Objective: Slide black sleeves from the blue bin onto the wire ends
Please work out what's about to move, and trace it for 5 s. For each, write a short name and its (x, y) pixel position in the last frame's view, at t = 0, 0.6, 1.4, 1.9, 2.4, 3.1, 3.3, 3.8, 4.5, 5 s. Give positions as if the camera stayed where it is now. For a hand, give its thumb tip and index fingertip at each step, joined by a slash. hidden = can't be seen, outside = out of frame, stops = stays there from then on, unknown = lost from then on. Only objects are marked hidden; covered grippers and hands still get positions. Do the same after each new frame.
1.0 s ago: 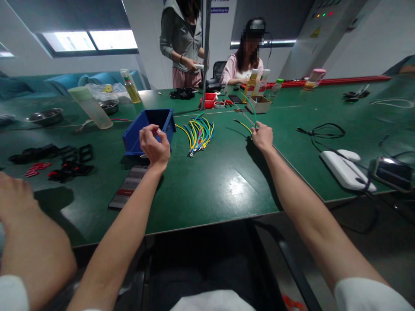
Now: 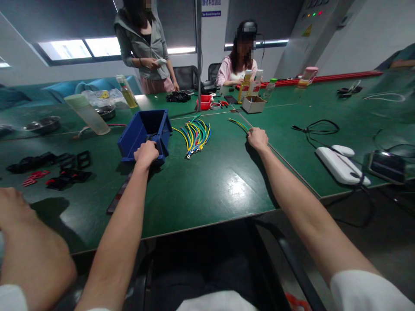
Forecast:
yellow wire: hidden hidden hidden hidden hidden hidden hidden (203, 128) (202, 128) (213, 124)
black sleeve: hidden hidden (153, 140) (150, 138) (186, 143) hidden hidden hidden hidden hidden
left hand: (157, 153)/(157, 149) (157, 150)/(157, 146) (152, 140)/(153, 137) (148, 140)/(150, 137) (186, 144)/(188, 141) (203, 161)/(206, 162) (205, 164)/(206, 162) (205, 164)/(205, 162) (203, 163)/(204, 163) (202, 161)/(202, 162)
right hand: (249, 133)/(249, 132) (248, 133)/(249, 133) (247, 131)/(249, 129) (221, 139)/(221, 140) (222, 138)/(222, 138) (197, 138)/(200, 141) (190, 142)/(194, 141) (188, 145)/(191, 139) (195, 140)/(195, 145) (205, 138)/(205, 137)

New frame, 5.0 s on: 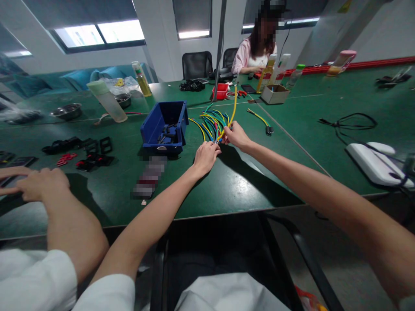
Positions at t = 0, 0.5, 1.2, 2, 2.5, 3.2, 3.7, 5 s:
yellow wire: (233, 114) (252, 119) (254, 120) (257, 120) stops
left hand: (220, 152)/(220, 152) (220, 153)/(219, 152) (214, 150)/(214, 150) (214, 145)/(214, 146) (215, 145)/(215, 145) (213, 145)/(216, 144) (214, 149)/(216, 146) (216, 146)/(218, 145)
right hand: (225, 128)/(224, 127) (234, 128)/(236, 129) (229, 135)/(239, 133) stops

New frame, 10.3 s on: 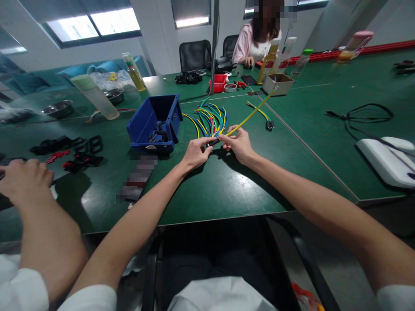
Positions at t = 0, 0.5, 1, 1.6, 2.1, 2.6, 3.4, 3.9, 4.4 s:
yellow wire: (252, 115) (250, 115) (248, 118) (250, 116) (242, 119) (236, 118) (226, 118) (222, 122) (230, 113)
left hand: (212, 148)/(217, 140) (213, 148)/(218, 140) (213, 148)/(218, 139) (213, 147)/(217, 139) (213, 146)/(217, 143) (218, 142)/(215, 144) (215, 148)/(215, 149) (217, 149)/(218, 144) (218, 151)/(219, 150)
right hand: (219, 136)/(229, 132) (219, 136)/(228, 132) (218, 135)/(229, 132) (220, 133)/(231, 131) (219, 134)/(226, 129) (220, 128)/(228, 124) (212, 138)/(214, 133) (216, 141)/(215, 139) (222, 139)/(222, 136)

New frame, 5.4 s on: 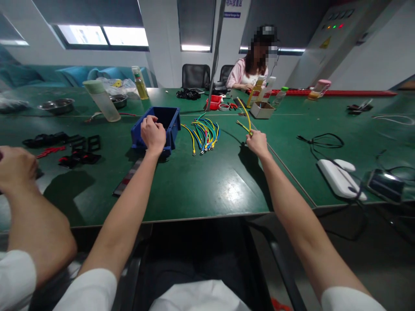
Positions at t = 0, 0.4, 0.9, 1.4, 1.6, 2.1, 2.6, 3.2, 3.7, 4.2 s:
yellow wire: (248, 115) (253, 116) (249, 126) (247, 128) stops
blue wire: hidden hidden hidden hidden hidden hidden (211, 130) (214, 128) (211, 121) (228, 124)
left hand: (157, 126)/(158, 119) (164, 142)/(165, 138) (163, 141)/(164, 138) (163, 138)/(164, 136) (165, 137)/(164, 135) (166, 133)/(164, 133) (166, 133)/(165, 132) (165, 130)/(164, 128) (164, 129)/(164, 128) (163, 122)/(163, 120)
right hand: (248, 136)/(248, 135) (257, 137)/(257, 136) (256, 141)/(257, 141) (255, 141)/(256, 142) (253, 137)/(254, 137) (210, 135)/(213, 138) (204, 143)/(208, 142) (211, 146)/(211, 148) (211, 142)/(214, 143) (215, 141)/(219, 142)

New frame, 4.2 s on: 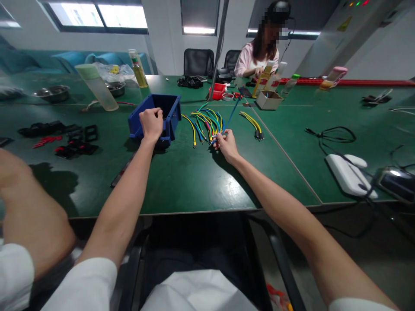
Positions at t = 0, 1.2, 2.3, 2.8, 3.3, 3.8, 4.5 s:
blue wire: (231, 115) (238, 122) (240, 122) (237, 125) stops
black sleeve: (158, 112) (196, 139) (199, 142) stops
left hand: (161, 111)/(161, 110) (195, 141)/(198, 139) (200, 145)/(202, 143) (201, 145)/(203, 143) stops

